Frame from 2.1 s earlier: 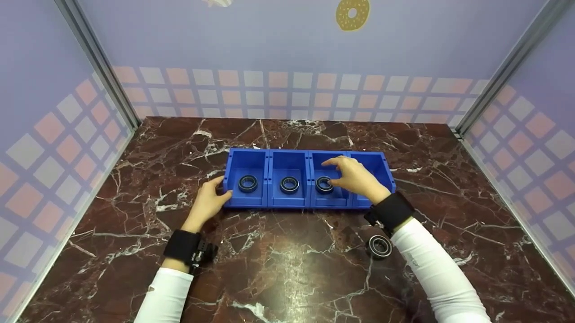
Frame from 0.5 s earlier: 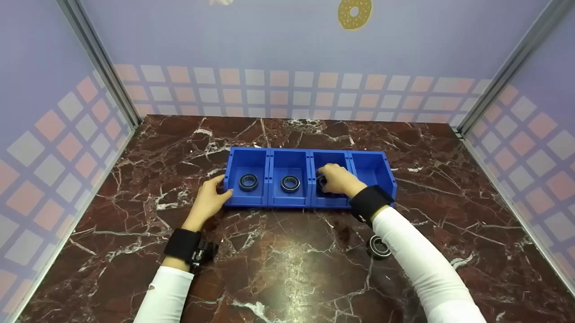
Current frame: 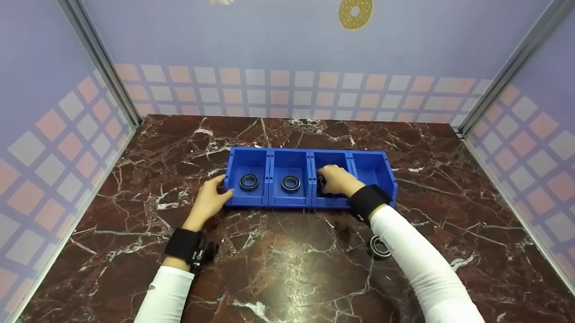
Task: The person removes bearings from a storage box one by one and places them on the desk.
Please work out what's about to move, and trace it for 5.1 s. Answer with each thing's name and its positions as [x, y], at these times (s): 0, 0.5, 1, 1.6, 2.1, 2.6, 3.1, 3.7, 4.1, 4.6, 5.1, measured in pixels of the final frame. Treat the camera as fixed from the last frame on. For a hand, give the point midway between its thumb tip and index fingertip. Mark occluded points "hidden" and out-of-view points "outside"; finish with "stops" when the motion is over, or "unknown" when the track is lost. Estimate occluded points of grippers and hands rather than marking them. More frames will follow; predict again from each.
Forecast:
black and silver ball bearing: [324, 183] [325, 183] [325, 183] [325, 183] [324, 182] [325, 181] [326, 179] [327, 176] [328, 172] [328, 169] [330, 166]
right hand: [321, 184] [322, 183] [321, 184] [321, 184] [322, 184] [321, 181] [319, 179] [320, 175] [320, 173] [320, 170] [320, 168]

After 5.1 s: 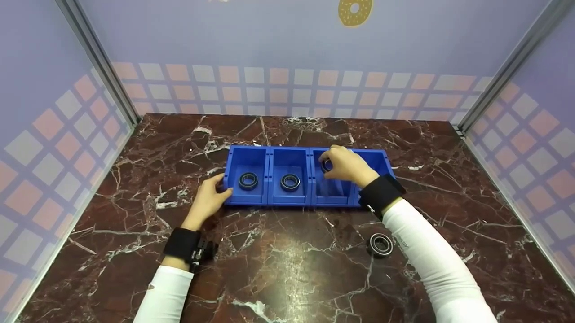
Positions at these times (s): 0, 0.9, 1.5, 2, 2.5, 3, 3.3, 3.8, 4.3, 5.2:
black and silver ball bearing: [330, 164] [333, 162] [335, 165] [336, 169] [337, 177] [339, 187] [340, 193] [341, 204] [338, 218] [334, 238]
right hand: [320, 167] [323, 163] [325, 165] [325, 169] [326, 177] [328, 187] [330, 193] [328, 205] [329, 216] [327, 238]

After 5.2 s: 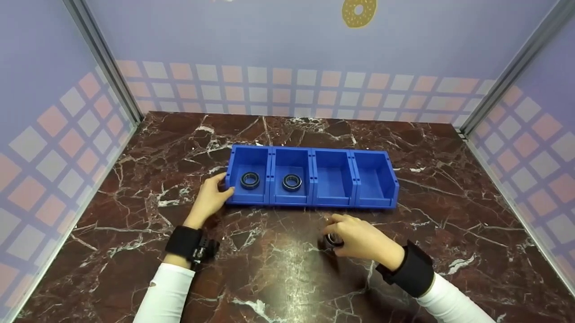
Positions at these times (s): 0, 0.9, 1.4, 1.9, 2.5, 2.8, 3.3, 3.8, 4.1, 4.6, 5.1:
right hand: [328, 238] [326, 246] [325, 246] [325, 246] [324, 245] [326, 243] [336, 231] [351, 217] [361, 209] [381, 197] [394, 190]

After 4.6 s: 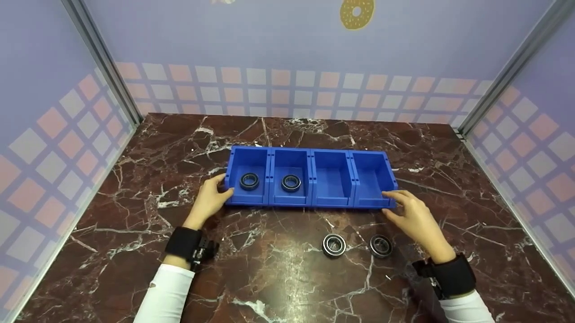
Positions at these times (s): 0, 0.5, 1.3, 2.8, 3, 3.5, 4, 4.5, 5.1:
right hand: [379, 197] [393, 190] [390, 185] [383, 181] stops

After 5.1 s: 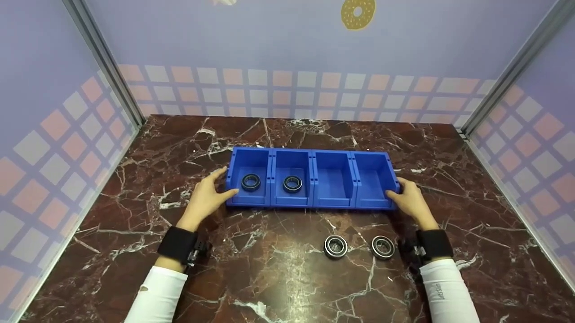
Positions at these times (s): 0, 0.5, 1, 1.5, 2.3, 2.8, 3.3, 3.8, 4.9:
left hand: [228, 175] [232, 169] [247, 166] [261, 165] [286, 173] [297, 178] [299, 178] [299, 178] [293, 178]

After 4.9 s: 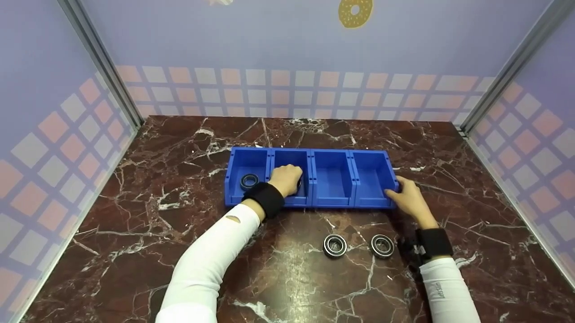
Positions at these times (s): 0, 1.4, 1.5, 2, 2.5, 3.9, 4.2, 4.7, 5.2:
black and silver ball bearing: [295, 183] [294, 183] [294, 183] [294, 180] [294, 177] [295, 168] [294, 167] [293, 171] [292, 178]
left hand: [292, 178] [292, 180] [292, 180] [291, 178] [291, 177] [293, 168] [294, 166] [294, 169] [293, 178]

